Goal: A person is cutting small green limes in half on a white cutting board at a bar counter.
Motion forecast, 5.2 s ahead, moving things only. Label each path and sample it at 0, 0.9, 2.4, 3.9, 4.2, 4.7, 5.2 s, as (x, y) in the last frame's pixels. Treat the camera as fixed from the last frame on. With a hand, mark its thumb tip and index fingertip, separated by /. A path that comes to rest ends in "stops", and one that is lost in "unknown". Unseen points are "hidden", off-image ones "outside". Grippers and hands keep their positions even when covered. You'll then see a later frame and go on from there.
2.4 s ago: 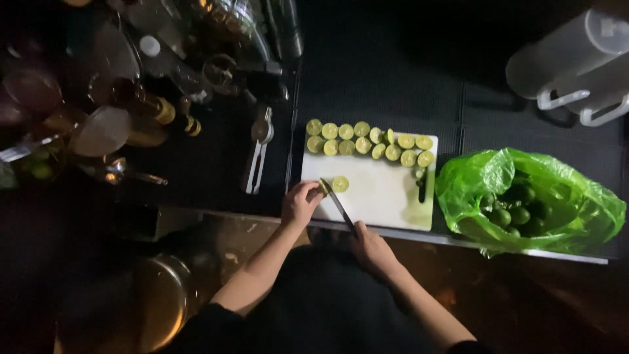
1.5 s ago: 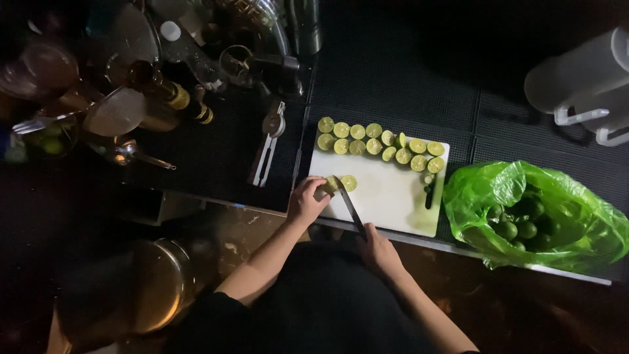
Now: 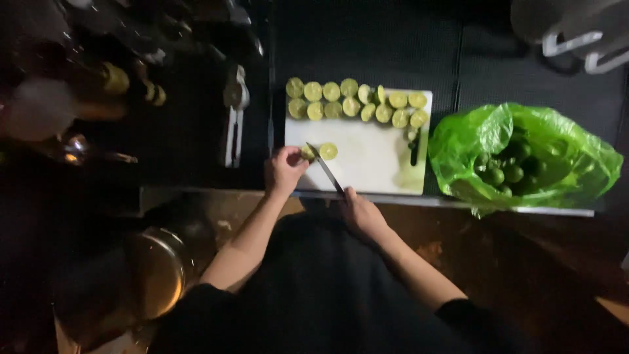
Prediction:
kitchen knife with black handle: (330, 176) (318, 163) (351, 180) (383, 192) (401, 185) (492, 199) (547, 200)
lime half: (308, 153) (303, 155) (293, 128) stops
lime half: (328, 150) (328, 150) (328, 153) (312, 131) stops
left hand: (308, 163)/(298, 151) (310, 158)/(296, 152) (330, 160)/(325, 146) (315, 140)/(308, 128) (327, 154)/(327, 141) (476, 178)/(489, 168) (500, 158)/(518, 149)
right hand: (340, 205)/(345, 192) (326, 191)/(332, 184) (356, 212)/(362, 206) (376, 221)/(385, 216) (392, 217)/(401, 217) (482, 226)/(487, 222) (534, 230)/(538, 225)

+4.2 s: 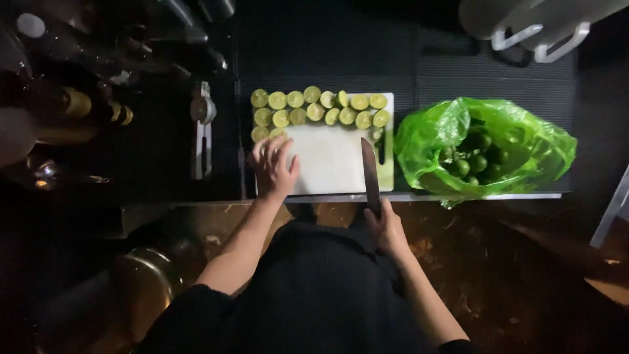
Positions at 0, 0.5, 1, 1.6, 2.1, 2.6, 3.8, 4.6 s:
kitchen knife with black handle: (371, 180) (460, 186) (513, 183) (472, 169) (352, 174) (342, 187) (328, 190) (311, 174)
small green lime: hidden hidden hidden (399, 172) (306, 178) (300, 169) stops
left hand: (296, 155)/(293, 143) (439, 166)/(449, 156) (466, 146)/(481, 137) (418, 176)/(399, 164) (321, 183)/(305, 168) (308, 181)/(300, 168) (305, 179)/(299, 169) (301, 180)/(300, 175)
right hand: (365, 212)/(375, 212) (453, 213)/(458, 209) (503, 213)/(507, 208) (461, 198)/(468, 194) (359, 205)/(364, 198) (363, 215)/(357, 195) (347, 225)/(348, 205) (325, 209)/(328, 197)

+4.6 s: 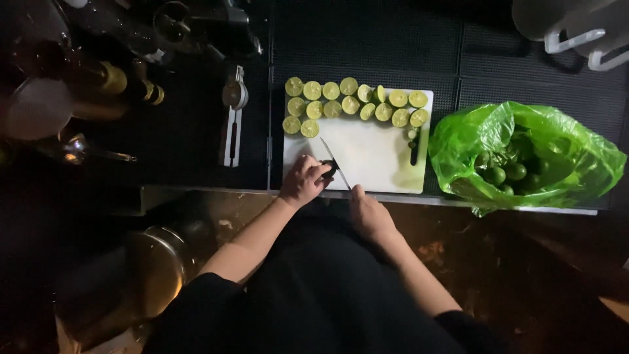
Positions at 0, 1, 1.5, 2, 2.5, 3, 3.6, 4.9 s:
kitchen knife with black handle: (339, 170) (424, 167) (391, 177) (361, 192) (349, 176) (359, 186) (339, 165) (373, 182)
small green lime: (328, 168) (329, 168) (340, 166) (343, 163) (344, 165) (332, 161) (328, 159) (331, 125)
left hand: (328, 176)/(328, 170) (333, 177)/(330, 164) (342, 175)/(339, 161) (348, 173)/(338, 169) (339, 175)/(344, 166) (335, 170)/(330, 156) (334, 165)/(324, 156) (360, 162)/(349, 147)
right hand: (352, 208)/(355, 195) (422, 199)/(427, 191) (410, 207)/(403, 198) (375, 230)/(377, 221) (361, 207)/(363, 197) (366, 221)/(373, 217) (341, 197)/(349, 192) (375, 214)/(386, 212)

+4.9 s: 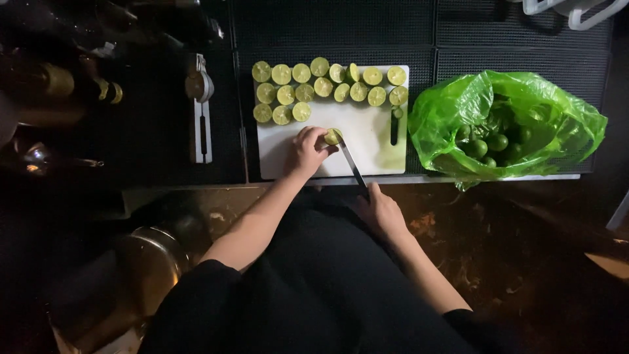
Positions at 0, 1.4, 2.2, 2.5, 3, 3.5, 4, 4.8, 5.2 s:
kitchen knife with black handle: (353, 167) (450, 163) (522, 155) (506, 149) (425, 154) (382, 164) (373, 176) (375, 176) (367, 177)
lime half: (332, 138) (323, 112) stops
small green lime: hidden hidden hidden (432, 146) (343, 159) (342, 148) (343, 146) (339, 151) (346, 149)
left hand: (339, 147)/(326, 133) (391, 139)/(400, 141) (460, 140)/(467, 123) (450, 138)/(437, 133) (341, 148)/(345, 149) (349, 151)/(348, 139) (345, 152)/(349, 138) (339, 161)/(334, 149) (345, 156)/(349, 145)
right hand: (357, 200)/(368, 197) (438, 193)/(452, 194) (516, 187)/(520, 182) (505, 185)/(511, 179) (432, 188)/(443, 184) (382, 194)/(390, 194) (374, 206)/(380, 202) (374, 208)/(378, 200) (373, 214)/(377, 204)

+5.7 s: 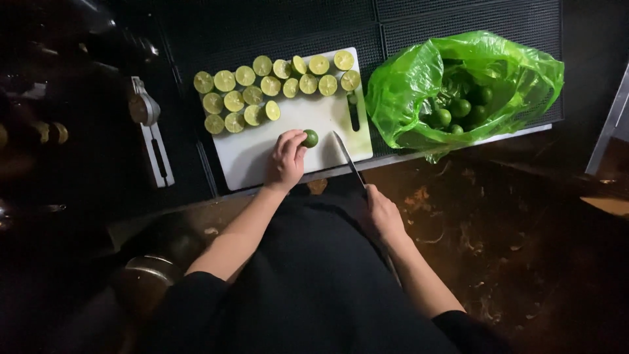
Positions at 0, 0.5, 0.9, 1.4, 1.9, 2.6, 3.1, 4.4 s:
kitchen knife with black handle: (353, 166) (364, 161) (356, 162) (331, 167) (316, 146) (317, 155) (342, 150) (369, 130)
small green lime: (310, 139) (307, 140) (301, 140) (310, 137) (312, 138) (307, 135) hidden (334, 127)
lime half: hidden hidden hidden hidden hidden (314, 135) (330, 132) (330, 132)
left hand: (306, 147)/(306, 137) (308, 150)/(309, 137) (303, 150)/(293, 136) (311, 147)/(306, 141) (306, 146)/(308, 149) (307, 141)/(304, 132) (325, 150)/(310, 124) (333, 129)/(328, 130)
right hand: (358, 208)/(363, 194) (367, 198)/(369, 187) (360, 199)/(364, 189) (347, 212)/(350, 195) (330, 183)/(332, 171) (328, 175)/(332, 180) (345, 188)/(355, 185) (375, 162)/(383, 156)

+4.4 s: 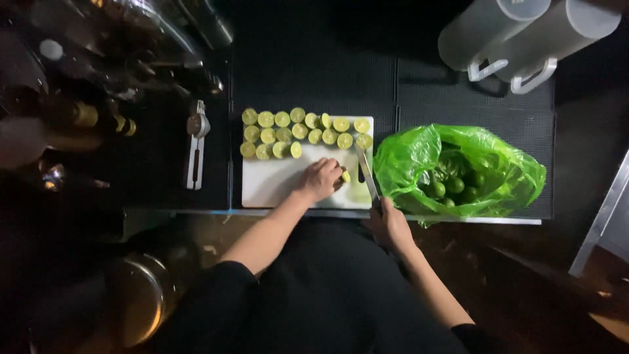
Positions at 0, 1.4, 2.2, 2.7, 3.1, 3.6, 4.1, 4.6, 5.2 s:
kitchen knife with black handle: (370, 184) (335, 200) (347, 193) (369, 186) (374, 184) (371, 191) (360, 192) (357, 190) (351, 181)
small green lime: (343, 176) (325, 176) (328, 179) (327, 167) (307, 149) stops
left hand: (341, 177)/(336, 176) (321, 182)/(320, 171) (325, 185)/(319, 177) (321, 174)/(326, 154) (312, 158)/(311, 138) (343, 189)/(337, 169) (339, 183)/(331, 169) (336, 185)/(329, 169) (342, 177)/(328, 166)
right hand: (368, 212)/(377, 209) (332, 235)/(341, 234) (340, 224)/(349, 220) (365, 218)/(376, 216) (371, 217)/(382, 214) (376, 220)/(384, 216) (372, 219)/(379, 215) (369, 217)/(374, 210) (353, 206)/(361, 202)

